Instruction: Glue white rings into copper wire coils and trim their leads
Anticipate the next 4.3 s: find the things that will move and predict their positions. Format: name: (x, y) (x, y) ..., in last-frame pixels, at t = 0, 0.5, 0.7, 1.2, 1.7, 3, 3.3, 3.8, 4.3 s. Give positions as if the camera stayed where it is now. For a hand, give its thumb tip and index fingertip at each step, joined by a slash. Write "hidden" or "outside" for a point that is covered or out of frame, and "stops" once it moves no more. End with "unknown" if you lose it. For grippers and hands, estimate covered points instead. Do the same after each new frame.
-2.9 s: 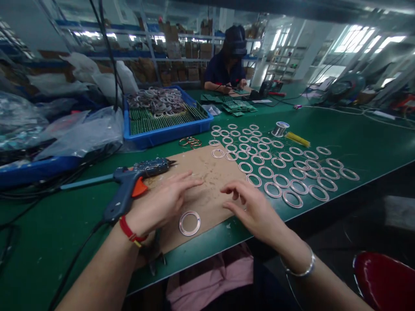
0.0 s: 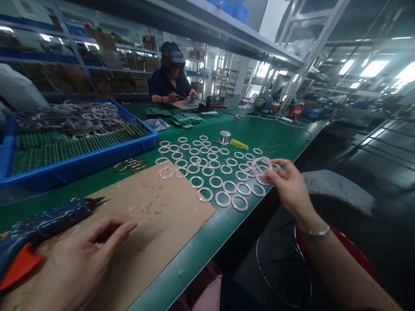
copper coil with white ring: (262, 165) (274, 158) (274, 158) (274, 158) (274, 158) hidden hidden hidden hidden
bunch of dried glue scraps: hidden hidden hidden hidden hidden hidden hidden (146, 210) (145, 224)
right hand: (265, 171)/(267, 163) (282, 158)/(287, 161) unknown

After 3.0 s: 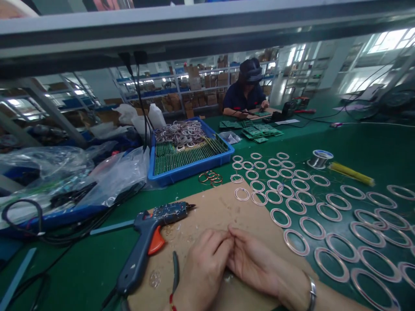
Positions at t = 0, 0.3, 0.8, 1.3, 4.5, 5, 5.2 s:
bunch of dried glue scraps: hidden hidden (231, 235) (232, 253) hidden hidden hidden
left hand: (232, 251)/(235, 247) (224, 251)/(231, 249) (204, 229)/(208, 232) (181, 231)/(185, 230) unknown

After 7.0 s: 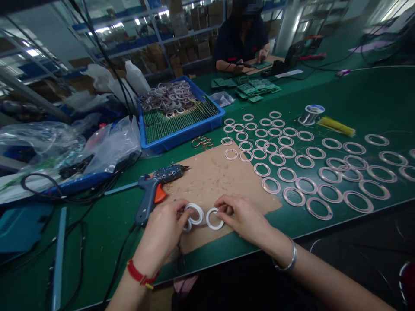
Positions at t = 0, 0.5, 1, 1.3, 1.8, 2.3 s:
white plastic ring: (215, 219) (208, 229) (210, 223) stops
white plastic ring: (194, 213) (187, 200) (203, 187) (224, 187) (224, 187) hidden
white plastic ring: (188, 221) (188, 204) (207, 196) stops
white plastic ring: (185, 225) (185, 209) (197, 203) (195, 205) (193, 207) (193, 208)
left hand: (193, 209)/(192, 213) (184, 201)/(179, 200) (200, 185)/(196, 192) (203, 184)/(193, 193) (187, 208)/(184, 199) (158, 200)/(146, 192)
right hand: (218, 215)/(215, 207) (211, 234)/(213, 231) (216, 194)/(216, 193) (233, 180)/(235, 181) (232, 178)/(232, 180) (213, 201)/(210, 199)

